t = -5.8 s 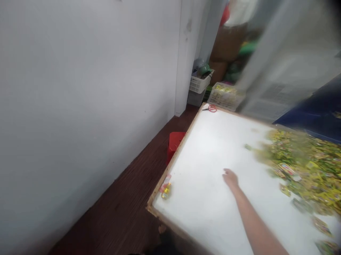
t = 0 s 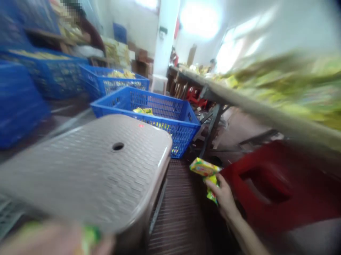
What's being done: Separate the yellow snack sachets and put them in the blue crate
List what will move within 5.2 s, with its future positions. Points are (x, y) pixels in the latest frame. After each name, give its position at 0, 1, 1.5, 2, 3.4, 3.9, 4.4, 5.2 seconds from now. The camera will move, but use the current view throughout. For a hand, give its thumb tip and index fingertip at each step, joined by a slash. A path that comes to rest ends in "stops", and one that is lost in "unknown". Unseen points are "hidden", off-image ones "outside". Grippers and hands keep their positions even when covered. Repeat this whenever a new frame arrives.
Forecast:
yellow snack carton: (205, 168) (156, 129) outside hidden hidden hidden hidden hidden
yellow-green snack sachet: (213, 190) (189, 136) hidden hidden hidden hidden hidden hidden
small bunch of yellow snack sachets: hidden hidden hidden hidden hidden hidden (312, 69) (299, 55)
right hand: (205, 183)/(207, 176) (168, 141)/(180, 134) unknown

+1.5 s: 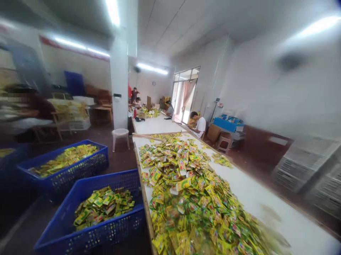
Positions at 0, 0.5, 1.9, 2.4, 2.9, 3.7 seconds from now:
yellow snack carton: outside (200, 242) outside stops
small bunch of yellow snack sachets: hidden hidden hidden hidden (175, 209) (168, 206)

